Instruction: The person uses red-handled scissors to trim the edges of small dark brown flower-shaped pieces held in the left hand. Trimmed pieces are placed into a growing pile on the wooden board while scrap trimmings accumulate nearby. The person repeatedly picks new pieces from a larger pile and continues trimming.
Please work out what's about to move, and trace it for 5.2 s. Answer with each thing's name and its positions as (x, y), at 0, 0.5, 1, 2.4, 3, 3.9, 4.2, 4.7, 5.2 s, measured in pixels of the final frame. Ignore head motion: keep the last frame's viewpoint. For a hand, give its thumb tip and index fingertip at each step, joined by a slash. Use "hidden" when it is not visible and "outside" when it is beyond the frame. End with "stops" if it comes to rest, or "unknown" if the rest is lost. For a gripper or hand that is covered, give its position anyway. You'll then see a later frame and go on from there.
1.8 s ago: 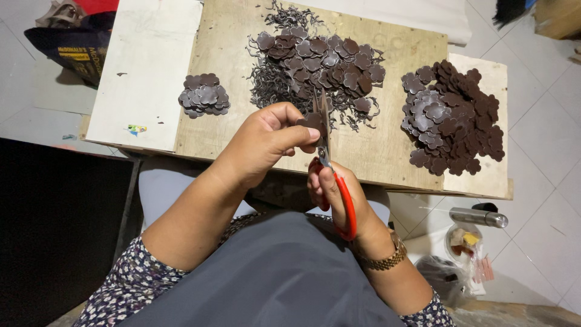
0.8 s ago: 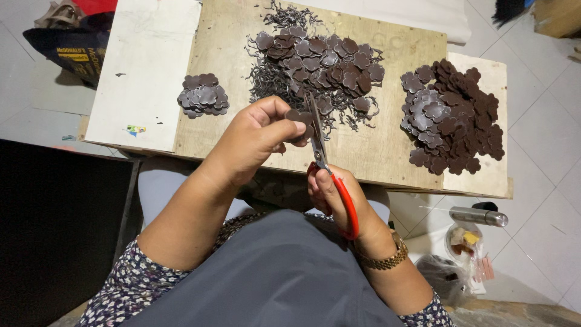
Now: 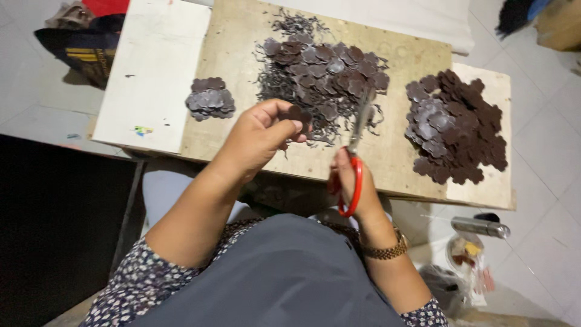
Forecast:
red-handled scissors: (352, 150) (390, 147) (399, 142) (393, 145) stops
dark brown flower-shaped piece: (298, 119) (218, 88) hidden hidden hidden hidden hidden hidden hidden
dark brown flower-shaped piece: hidden hidden hidden hidden hidden (318, 75) (331, 75) (333, 89) (332, 108)
left hand: (297, 124)/(299, 120) (230, 88)/(213, 73) (306, 144)/(289, 103) (334, 78)/(331, 65) (312, 79)/(312, 63) (328, 70)/(319, 55) (331, 64)/(329, 64) (317, 90)/(322, 86) (314, 107)/(319, 107)
right hand: (342, 153)/(332, 169) (381, 143)/(373, 161) (376, 137)/(372, 149) (369, 138)/(363, 148) (368, 137)/(363, 147) (367, 139)/(362, 147) (367, 138)/(362, 150) (367, 139)/(361, 149) (368, 134)/(361, 147)

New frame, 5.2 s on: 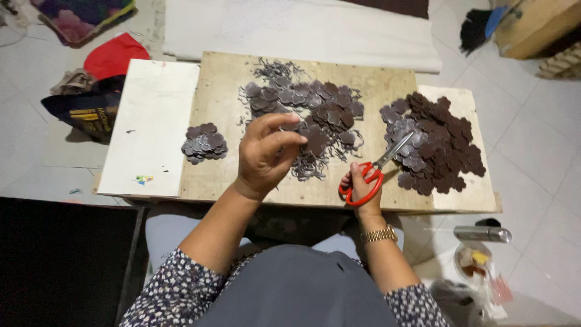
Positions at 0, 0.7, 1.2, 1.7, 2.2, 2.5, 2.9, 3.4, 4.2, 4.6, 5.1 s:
red-handled scissors: (379, 164) (356, 129) (327, 177) (320, 179) (320, 179) (319, 178) (316, 180) (316, 185) stops
dark brown flower-shaped piece: (313, 139) (303, 144) (301, 138) (300, 136) (302, 137) (302, 137) (296, 137) (295, 141) (297, 144) (295, 144) (292, 145)
left hand: (298, 140)/(302, 140) (303, 148)/(304, 145) (300, 142)/(297, 141) (302, 139)/(295, 140) (306, 139)/(297, 143) (305, 140)/(297, 143) (300, 141)/(294, 139) (302, 146)/(296, 144) (302, 150)/(293, 148) (299, 150)/(294, 148) (295, 149)/(289, 146)
right hand: (354, 156)/(350, 169) (316, 149)/(328, 151) (309, 202)/(304, 190) (302, 200)/(296, 190) (306, 193)/(300, 196) (312, 188)/(303, 199) (315, 194)/(301, 203) (319, 200)/(301, 207) (325, 210)/(301, 211) (326, 205)/(309, 215) (326, 206)/(312, 215)

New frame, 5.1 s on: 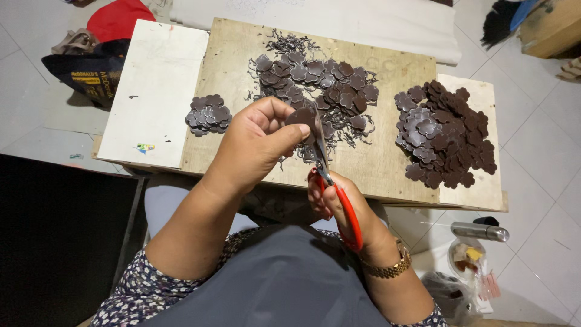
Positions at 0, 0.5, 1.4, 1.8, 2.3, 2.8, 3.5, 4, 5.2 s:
dark brown flower-shaped piece: (301, 123) (299, 122) (300, 126) (301, 126) (305, 126) (306, 128) (309, 143) (315, 145) (305, 135)
left hand: (305, 127)/(298, 123) (302, 128)/(292, 110) (302, 133)/(291, 112) (303, 133)/(293, 111) (307, 135)/(295, 115) (309, 137)/(297, 117) (311, 142)/(309, 138) (314, 146)/(310, 143) (304, 136)/(303, 131)
right hand: (331, 189)/(314, 198) (326, 187)/(318, 200) (324, 192)/(312, 195) (322, 193)/(308, 191) (326, 186)/(309, 192) (328, 187)/(311, 193) (330, 193)/(302, 192) (332, 186)/(306, 190) (331, 181)/(316, 197)

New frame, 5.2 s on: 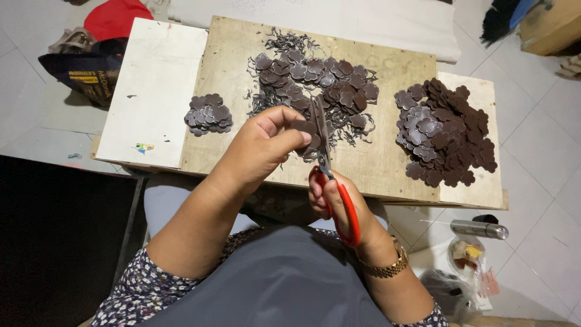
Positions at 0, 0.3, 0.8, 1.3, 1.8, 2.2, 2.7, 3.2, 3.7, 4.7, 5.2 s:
dark brown flower-shaped piece: (306, 134) (302, 134) (301, 135) (294, 133) (294, 124) (299, 126) (300, 127) (299, 128) (301, 128) (298, 131) (300, 126)
left hand: (305, 136)/(303, 131) (305, 131)/(305, 137) (307, 131)/(305, 142) (302, 132)/(302, 136) (303, 129)/(303, 120) (304, 133)/(299, 120) (306, 134)/(304, 120) (303, 134)/(300, 121) (306, 136)/(303, 124) (302, 140)/(294, 112) (303, 135)/(294, 108)
right hand: (332, 181)/(317, 197) (328, 186)/(308, 196) (329, 184)/(309, 198) (327, 181)/(315, 200) (323, 188)/(306, 192) (322, 189)/(304, 194) (323, 188)/(302, 195) (325, 187)/(309, 201) (326, 189)/(309, 199) stops

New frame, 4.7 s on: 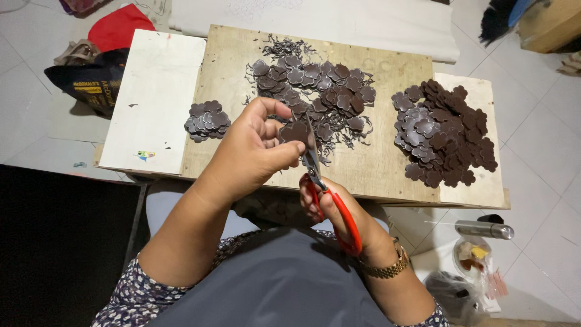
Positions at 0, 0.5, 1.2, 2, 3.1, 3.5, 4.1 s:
dark brown flower-shaped piece: (294, 135) (296, 130) (294, 132) (299, 137) (302, 138) (304, 140) (310, 151)
left hand: (298, 144)/(290, 116) (298, 139)/(290, 113) (294, 138)/(286, 112) (300, 144)/(292, 120) (302, 143)/(295, 135) (305, 143)/(296, 137) (309, 150)/(307, 150)
right hand: (327, 196)/(304, 200) (326, 195)/(308, 201) (323, 195)/(309, 201) (327, 201)/(302, 200) (328, 199)/(304, 200) (330, 201)/(296, 183) (332, 194)/(302, 192)

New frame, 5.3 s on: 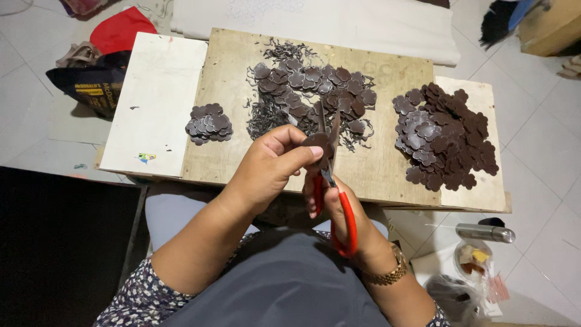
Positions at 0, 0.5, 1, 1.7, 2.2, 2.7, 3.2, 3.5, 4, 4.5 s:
red-handled scissors: (327, 174) (327, 173) (325, 174) (320, 173) (321, 173) (315, 177) stops
dark brown flower-shaped piece: (317, 149) (314, 148) (310, 146) (300, 142) (295, 137) (293, 136) (296, 139) stops
left hand: (316, 149)/(312, 152) (314, 147)/(308, 152) (307, 142)/(301, 147) (298, 139)/(294, 145) (297, 137)/(293, 137) (298, 142)/(297, 134) (300, 145)/(290, 128) (300, 145)/(289, 128) (296, 142)/(286, 126) (298, 147)/(287, 130)
right hand: (336, 190)/(305, 188) (331, 185)/(313, 197) (329, 186)/(316, 200) (324, 190)/(316, 204) (325, 188)/(313, 202) (318, 193)/(303, 200) (317, 198)/(302, 200) (321, 195)/(306, 202) (319, 195)/(312, 205) (321, 200)/(306, 205)

